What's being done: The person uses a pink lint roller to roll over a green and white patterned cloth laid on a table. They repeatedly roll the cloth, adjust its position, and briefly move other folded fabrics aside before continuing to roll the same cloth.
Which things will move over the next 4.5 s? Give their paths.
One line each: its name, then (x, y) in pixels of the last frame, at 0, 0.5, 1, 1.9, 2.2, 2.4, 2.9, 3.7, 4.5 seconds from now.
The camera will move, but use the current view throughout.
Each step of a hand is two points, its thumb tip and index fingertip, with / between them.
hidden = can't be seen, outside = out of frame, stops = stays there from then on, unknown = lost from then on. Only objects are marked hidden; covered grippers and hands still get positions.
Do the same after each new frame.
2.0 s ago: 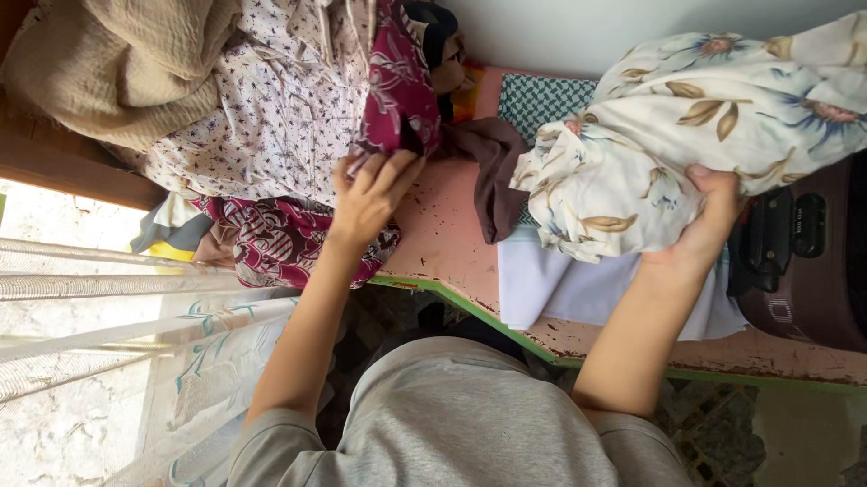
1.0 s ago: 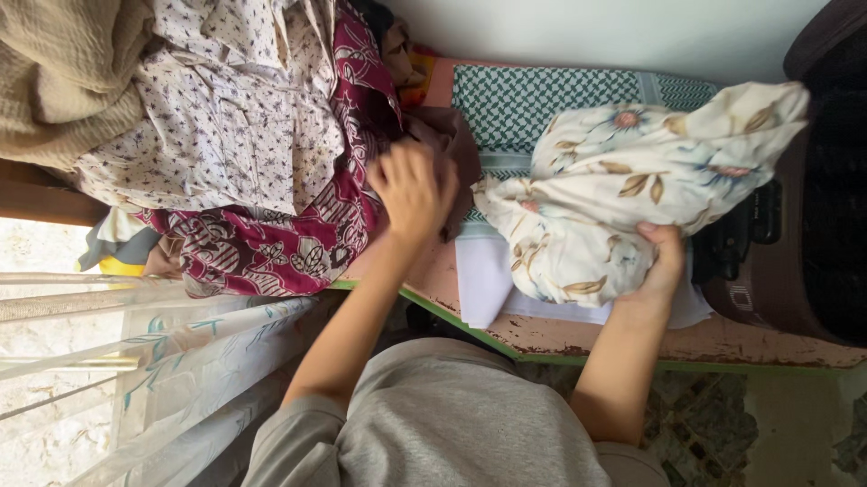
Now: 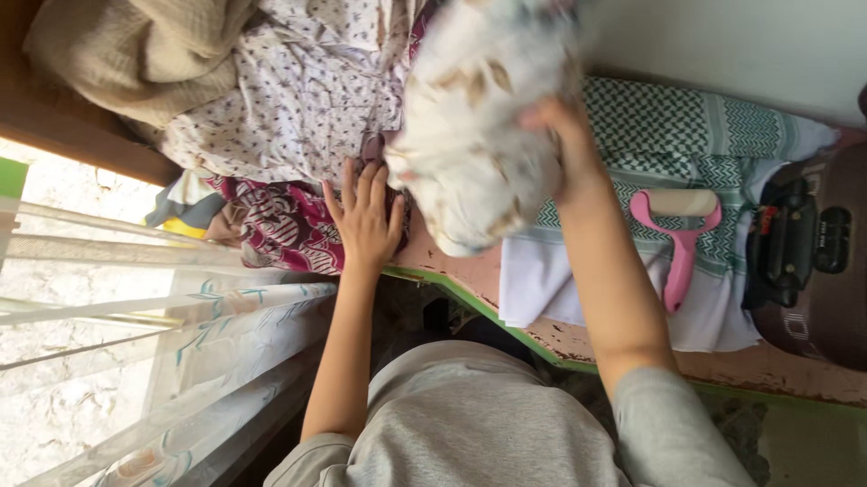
white cloth with large floral print: (481, 122) (352, 87) (211, 48) stops
maroon batik cloth: (291, 227) (287, 220) (286, 215) (291, 218) (303, 213) stops
green and white patterned cloth: (643, 196) (643, 196) (643, 196) (643, 196) (643, 196) (643, 196) (644, 196) (619, 187) (616, 182)
brown open suitcase: (820, 257) (820, 257) (820, 257) (820, 257) (820, 257) (820, 257) outside (853, 260) (853, 260)
left hand: (400, 199)/(383, 169) (399, 198)/(383, 165) (397, 197)/(384, 163) (386, 204)/(386, 182) (473, 256)/(469, 235) (522, 258)/(502, 237) (524, 222)/(509, 204) (487, 174)/(464, 165) (526, 217)/(522, 184)

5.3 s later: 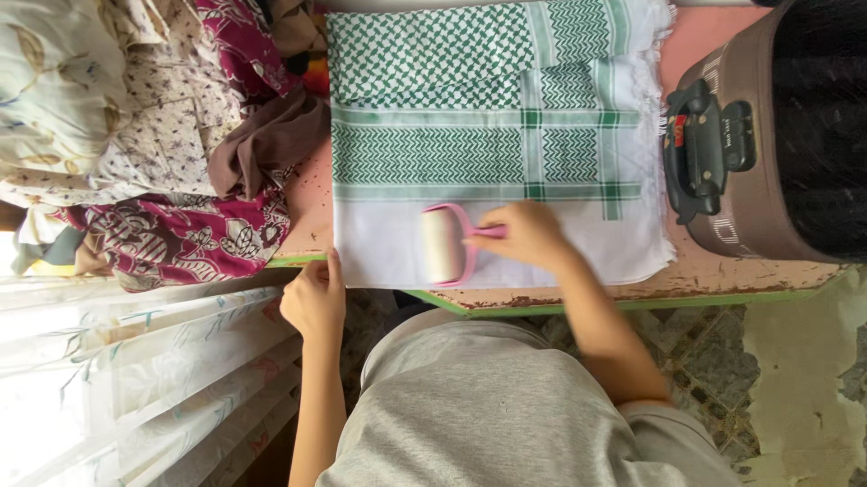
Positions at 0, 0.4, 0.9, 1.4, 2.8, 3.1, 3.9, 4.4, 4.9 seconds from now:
pink lint roller: (466, 241) (430, 254) (409, 260) (327, 177) (474, 167) (496, 281) (560, 261) (600, 268) (635, 155)
left hand: (334, 252)/(330, 269) (348, 266)/(337, 271) (347, 277)/(331, 277) (335, 265)/(319, 269) (347, 199)/(349, 162) (419, 216)/(413, 178) (440, 229)/(430, 190) stops
right hand: (468, 246)/(481, 237) (442, 257)/(455, 249) (451, 277)/(443, 241) (349, 204)/(354, 165) (470, 195)/(483, 156) (500, 291)/(505, 267) (549, 273)/(553, 249) (585, 274)/(589, 244) (602, 175)/(622, 141)

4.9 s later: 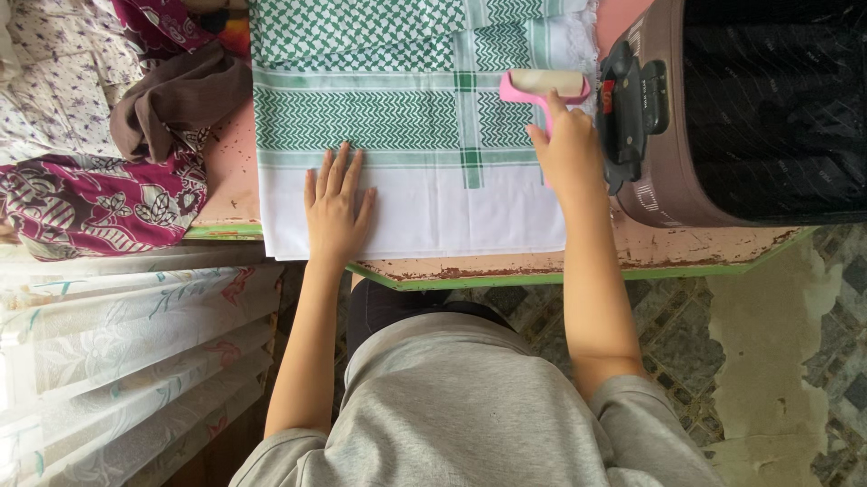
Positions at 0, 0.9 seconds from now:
pink lint roller: (547, 97) (361, 227)
left hand: (369, 190)/(357, 153) (290, 251)/(294, 258)
right hand: (531, 132)/(549, 97) (364, 228)/(392, 225)

